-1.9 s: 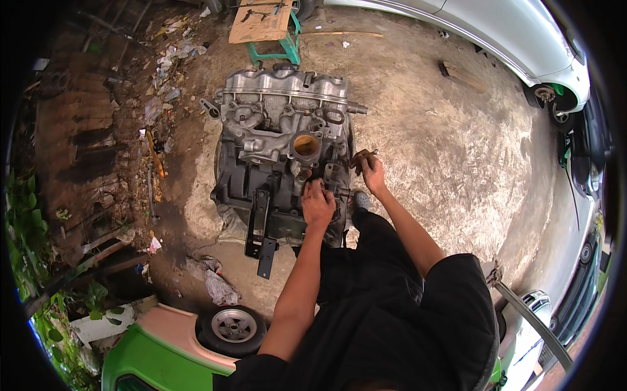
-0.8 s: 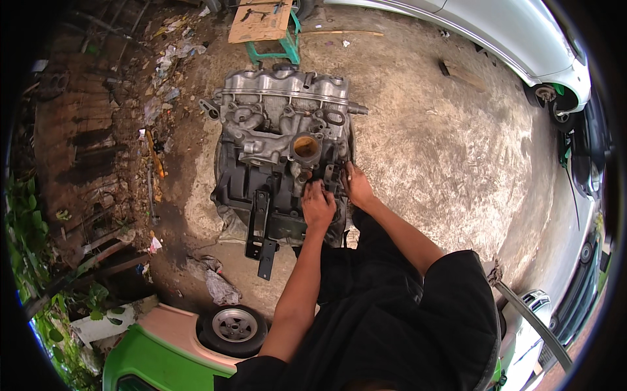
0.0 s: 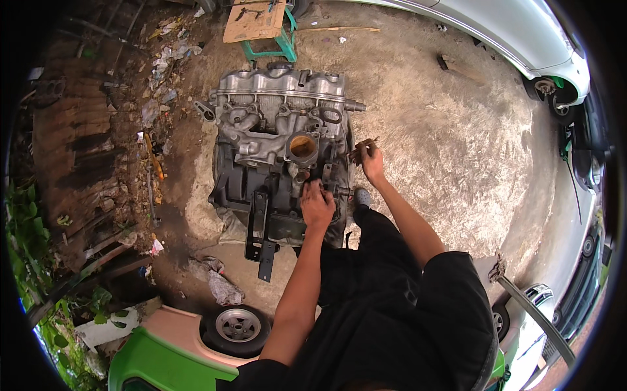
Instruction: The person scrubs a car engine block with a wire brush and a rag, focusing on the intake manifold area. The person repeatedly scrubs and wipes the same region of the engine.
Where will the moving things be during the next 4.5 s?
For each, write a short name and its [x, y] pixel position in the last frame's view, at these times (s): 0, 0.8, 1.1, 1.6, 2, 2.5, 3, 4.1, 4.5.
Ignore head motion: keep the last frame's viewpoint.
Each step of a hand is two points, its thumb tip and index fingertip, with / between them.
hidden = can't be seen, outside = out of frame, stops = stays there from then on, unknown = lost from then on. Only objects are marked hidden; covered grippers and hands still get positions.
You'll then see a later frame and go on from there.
small dark hand tool (wire brush): [362, 150] [351, 164] [348, 162] [348, 151] [346, 154] [354, 152] [358, 161] [353, 163] [351, 163]
right hand: [361, 144]/[359, 147] [347, 167]/[349, 161] [347, 159]/[347, 157] [344, 151]/[345, 149] [345, 154]/[346, 149] [356, 143]/[352, 147] [354, 161]/[352, 161] [350, 165]/[349, 161] [348, 165]/[348, 161]

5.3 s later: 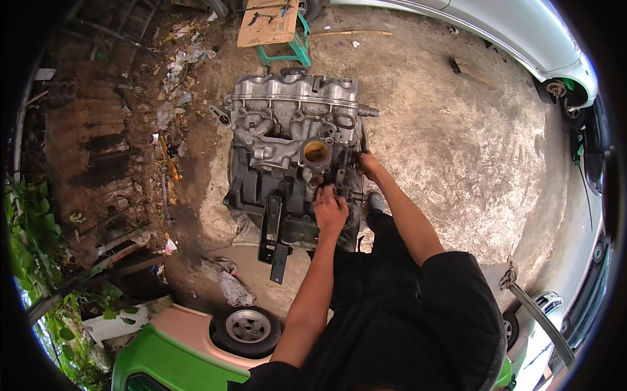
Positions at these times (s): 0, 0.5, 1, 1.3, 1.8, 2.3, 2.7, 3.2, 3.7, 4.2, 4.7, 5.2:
small dark hand tool (wire brush): [359, 156] [375, 158] [363, 166] [358, 167] [358, 162] [359, 160] [376, 156] [373, 164] [363, 167] [360, 164] [356, 159] [373, 158]
right hand: [352, 151]/[350, 155] [376, 153]/[369, 159] [360, 169]/[360, 166] [357, 169]/[357, 166] [355, 163]/[355, 158] [355, 154]/[354, 158] [377, 147]/[369, 159] [367, 163]/[371, 163] [356, 170]/[361, 159] [355, 167]/[359, 160] [353, 153]/[352, 155] [369, 158]/[369, 161]

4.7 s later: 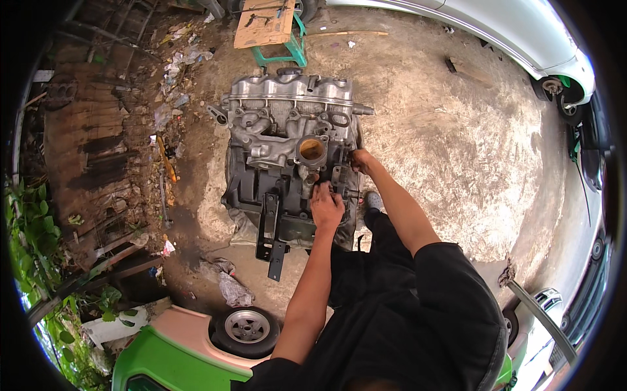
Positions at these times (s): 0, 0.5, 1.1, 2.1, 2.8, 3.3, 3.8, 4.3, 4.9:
small dark hand tool (wire brush): [352, 157] [369, 156] [355, 174] [355, 150] [368, 155] [357, 165] [358, 159] [365, 155] [359, 168]
right hand: [349, 152]/[348, 154] [365, 156]/[364, 159] [351, 176]/[356, 166] [354, 150]/[356, 150] [364, 154]/[363, 159] [353, 162]/[356, 160] [353, 161]/[356, 153] [368, 146]/[363, 150] [356, 169]/[354, 164]

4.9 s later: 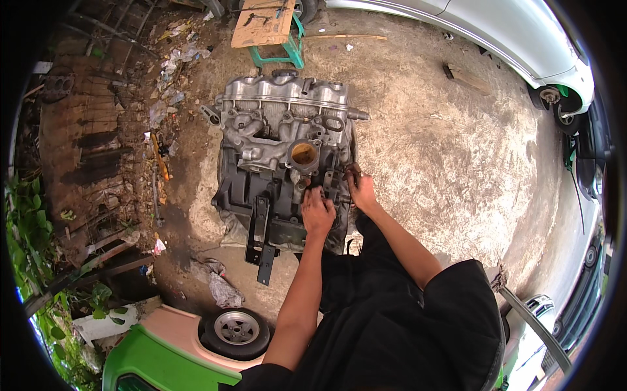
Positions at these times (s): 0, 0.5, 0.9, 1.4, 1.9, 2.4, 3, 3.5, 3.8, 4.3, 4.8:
small dark hand tool (wire brush): [352, 173] [353, 161] [350, 160] [345, 150] [362, 158] [351, 168] [349, 165] [348, 160] [345, 158] [344, 155] [350, 149]
right hand: [349, 174]/[347, 169] [347, 165]/[349, 165] [346, 165]/[347, 158] [343, 153]/[346, 152] [362, 152]/[356, 160] [347, 171]/[346, 168] [347, 166]/[347, 166] [344, 164]/[346, 163] [342, 165]/[345, 159] [339, 155]/[346, 154] [346, 149]/[352, 153]

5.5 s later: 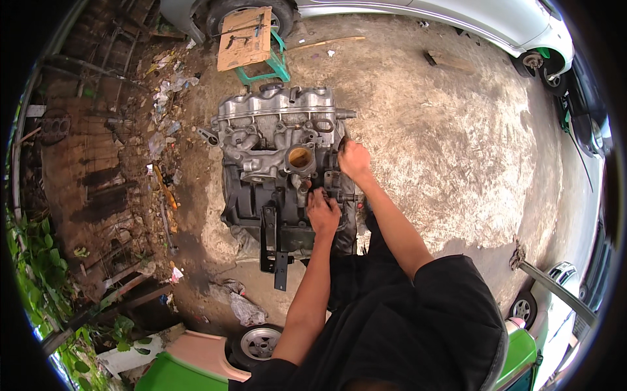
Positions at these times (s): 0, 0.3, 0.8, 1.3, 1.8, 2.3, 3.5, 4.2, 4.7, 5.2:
small dark hand tool (wire brush): [344, 145] [344, 140] [346, 131] [344, 134] [353, 148] [349, 152] [345, 160] [346, 163] [349, 157] [344, 152]
right hand: [342, 150]/[346, 143] [345, 142]/[339, 141] [344, 134]/[339, 132] [343, 129]/[342, 130] [352, 136]/[354, 140] [348, 146]/[349, 154] [344, 159]/[345, 167] [345, 158]/[345, 168] [352, 159]/[349, 159] [344, 153]/[339, 154]

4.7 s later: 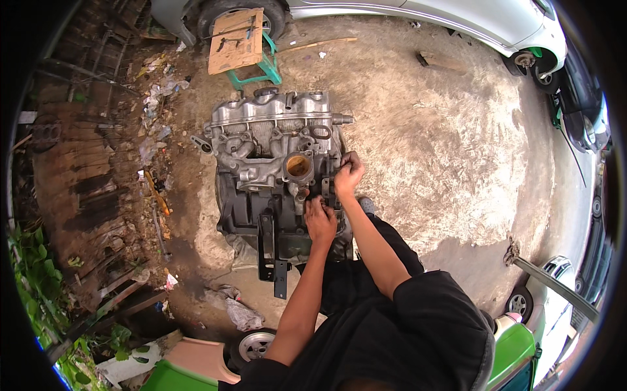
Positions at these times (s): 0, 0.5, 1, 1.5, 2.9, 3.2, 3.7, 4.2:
small dark hand tool (wire brush): [345, 162] [339, 157] [367, 170] [399, 192] [415, 123] [398, 60] [328, 13] [271, 12]
left hand: [325, 207]/[319, 197] [326, 204]/[319, 194] [322, 198]/[319, 193] [351, 222]/[347, 213] [407, 127]/[401, 123] [371, 77]/[365, 77] [293, 30]/[295, 30] [248, 28]/[251, 29]
right hand: [348, 164]/[344, 164] [340, 158]/[334, 159] [371, 161]/[369, 164] [397, 183]/[406, 190] [421, 120]/[419, 128] [397, 59]/[398, 68] [326, 12]/[327, 17] [266, 11]/[269, 15]

